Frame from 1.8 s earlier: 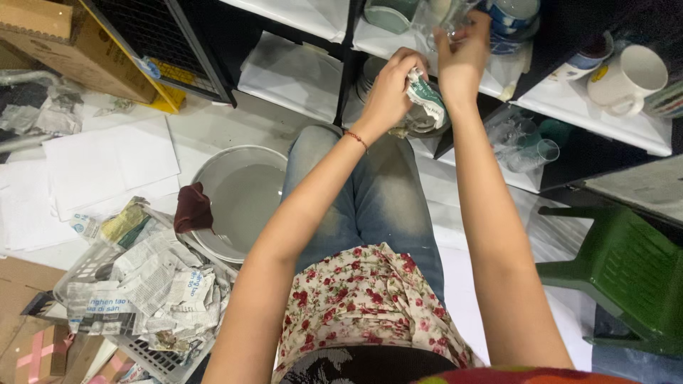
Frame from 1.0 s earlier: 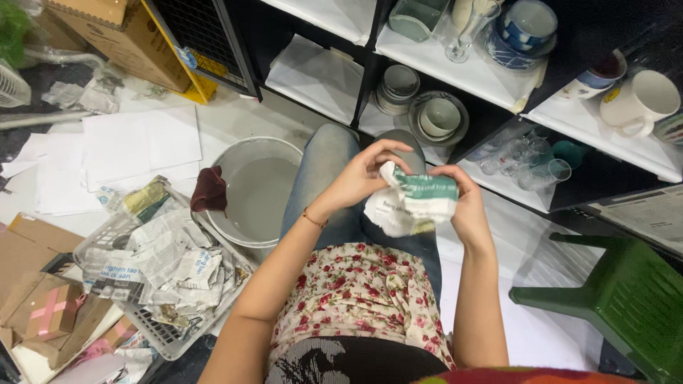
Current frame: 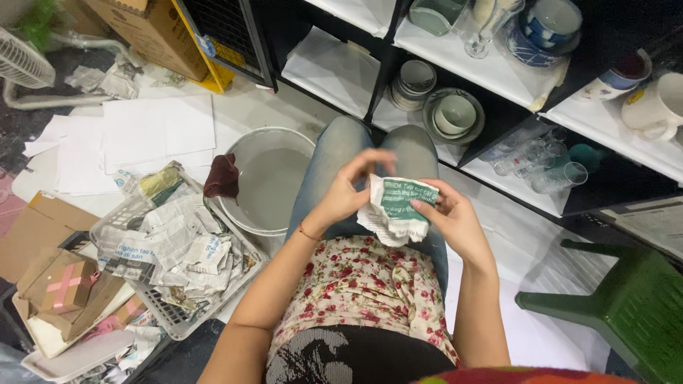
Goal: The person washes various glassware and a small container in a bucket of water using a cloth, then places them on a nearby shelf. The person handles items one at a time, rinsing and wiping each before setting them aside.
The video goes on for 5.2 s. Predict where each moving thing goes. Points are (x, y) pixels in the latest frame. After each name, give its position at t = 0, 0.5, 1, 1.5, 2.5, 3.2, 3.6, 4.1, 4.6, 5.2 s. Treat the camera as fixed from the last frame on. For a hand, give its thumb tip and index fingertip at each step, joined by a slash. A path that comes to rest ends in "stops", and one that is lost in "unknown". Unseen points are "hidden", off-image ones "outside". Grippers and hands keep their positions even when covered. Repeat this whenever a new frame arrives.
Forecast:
green and white newspaper scrap: (397, 209) (334, 203) (184, 275) (206, 291) (201, 282) stops
white plastic bucket: (269, 181) (269, 181) (269, 181) (269, 181) (269, 206) (269, 198) (274, 171) (265, 161) (275, 171) (275, 171)
left hand: (384, 186)/(392, 157) (326, 206)/(325, 189) (202, 291)/(200, 274) (234, 291)/(228, 280) (235, 247)/(218, 239) (231, 235)/(218, 229) (228, 198)/(216, 188) (215, 184)/(204, 172) (257, 159)/(230, 158) (425, 106)/(431, 72)
right hand: (414, 205)/(413, 184) (361, 203)/(359, 194) (243, 268)/(238, 262) (242, 275)/(239, 269) (298, 175)/(302, 152) (291, 160)/(296, 158) (306, 143)/(311, 140) (298, 132)/(308, 127) (255, 137)/(253, 126) (430, 110)/(419, 104)

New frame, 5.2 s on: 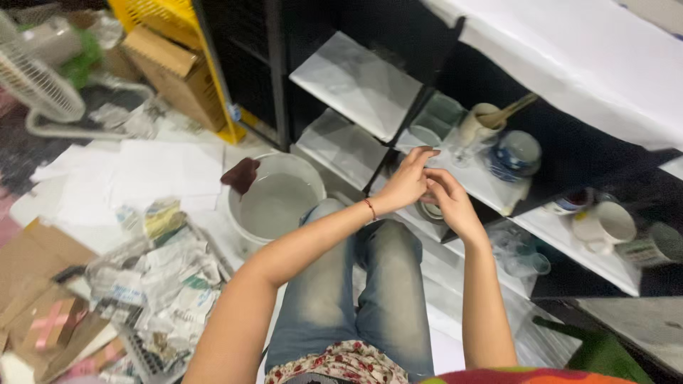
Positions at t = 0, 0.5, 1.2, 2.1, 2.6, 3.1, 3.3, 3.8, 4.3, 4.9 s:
pale green divided dish: (435, 121) (447, 120) (404, 174) (280, 215) (280, 211) (281, 207) (283, 213) (275, 208) (272, 205) (282, 209)
left hand: (426, 176)/(435, 151) (419, 160)/(423, 134) (387, 176)/(399, 173) (275, 211)/(277, 222) (276, 215)/(283, 221) (280, 202)/(282, 208) (279, 207)/(280, 219) (269, 207)/(264, 212) (268, 204)/(275, 206) (271, 198)/(275, 209)
right hand: (430, 182)/(422, 175) (430, 146)/(445, 132) (396, 210)/(405, 197) (279, 206)/(285, 202) (276, 208)/(283, 198) (278, 202)/(285, 199) (282, 198)/(289, 206) (282, 204)/(287, 205) (283, 194)/(291, 205) (278, 203)/(285, 200)

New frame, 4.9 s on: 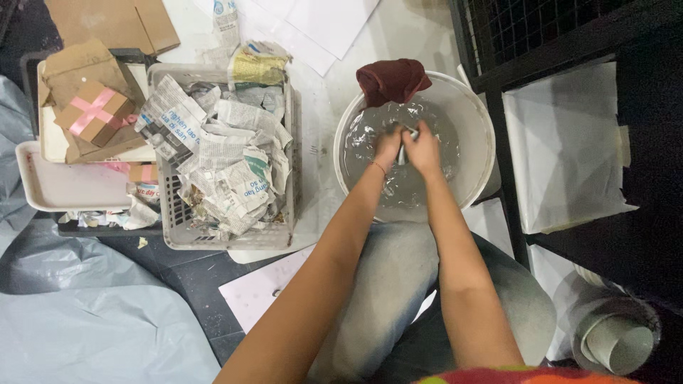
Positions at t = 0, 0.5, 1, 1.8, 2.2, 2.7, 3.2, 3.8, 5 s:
maroon cloth: (392, 81) (392, 81) (392, 81) (392, 81) (392, 81) (412, 90) (421, 178) (446, 148) (512, 221)
pale green divided dish: (404, 143) (388, 145) (390, 144) (401, 145) (402, 153) (395, 154) (426, 126) (417, 178) (455, 161)
left hand: (401, 116)/(394, 126) (381, 120)/(395, 126) (388, 118)/(397, 137) (397, 119)/(393, 134) (400, 167)/(400, 139) (392, 170)/(389, 151) (399, 173)/(395, 153) (408, 194)/(401, 156) (440, 170)/(451, 171)
right hand: (405, 130)/(414, 129) (382, 144)/(382, 127) (395, 129)/(392, 124) (419, 123)/(423, 120) (437, 110)/(440, 111) (448, 78)/(435, 78) (399, 210)/(396, 175) (450, 157)/(468, 144) (503, 193)/(507, 162)

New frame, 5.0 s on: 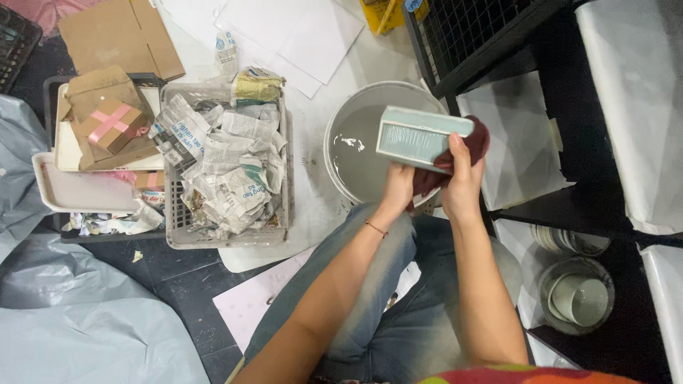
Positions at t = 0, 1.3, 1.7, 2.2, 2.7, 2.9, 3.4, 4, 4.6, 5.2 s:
maroon cloth: (461, 153) (388, 155) (396, 149) (387, 187) (399, 168) (374, 180) (445, 161) (433, 156) (470, 155) (401, 182)
pale green divided dish: (420, 140) (387, 164) (392, 170) (394, 165) (384, 163) (377, 155) (387, 168) (404, 166) (446, 136) (389, 174)
left hand: (412, 158)/(421, 162) (373, 144)/(379, 113) (380, 157)/(385, 124) (376, 148)/(393, 118) (361, 143)/(381, 117) (354, 142)/(369, 115) (346, 140)/(379, 122) (367, 143)/(414, 141) (398, 143)/(405, 133) (384, 156)/(409, 139)
right hand: (453, 139)/(455, 123) (388, 158)/(392, 145) (399, 157)/(406, 147) (381, 200)/(388, 188) (394, 175)/(404, 174) (377, 195)/(380, 188) (443, 159)/(453, 152) (425, 156)/(426, 148) (455, 153)/(468, 146) (379, 197)/(395, 165)

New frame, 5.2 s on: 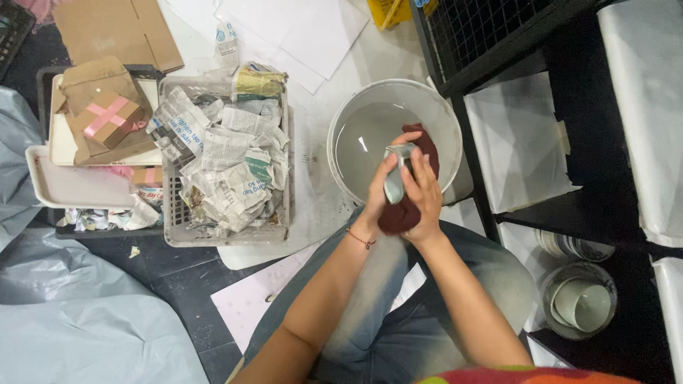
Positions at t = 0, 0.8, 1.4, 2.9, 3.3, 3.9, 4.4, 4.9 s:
maroon cloth: (414, 181) (397, 170) (410, 140) (448, 149) (446, 148) (384, 178) (441, 154) (406, 165)
pale green divided dish: (397, 173) (391, 190) (402, 183) (393, 165) (415, 182) (423, 169) (403, 163) (382, 138)
left hand: (393, 154)/(417, 137) (380, 157)/(415, 152) (398, 160)/(422, 156) (339, 149)/(391, 118) (362, 147)/(425, 132) (367, 155)/(399, 136) (360, 143)/(395, 120) (383, 141)/(406, 144)
right hand: (386, 196)/(404, 164) (393, 178)/(400, 166) (408, 137)/(417, 133) (453, 147)/(436, 140) (469, 155)/(443, 144) (374, 180)/(361, 152) (434, 146)/(433, 138) (384, 169)/(414, 158)

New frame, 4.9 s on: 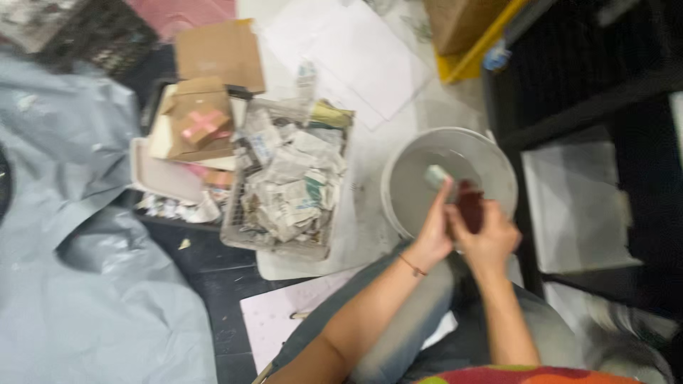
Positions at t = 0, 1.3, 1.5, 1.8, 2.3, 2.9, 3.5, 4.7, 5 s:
maroon cloth: (470, 206) outside outside outside outside outside outside outside outside
pale green divided dish: (441, 181) outside outside outside outside stops
left hand: (446, 182)/(467, 189) outside outside outside (619, 373)/outside (623, 371)/(646, 370) outside outside outside
right hand: (447, 205)/(478, 201) outside outside outside outside/(665, 342) outside outside outside outside

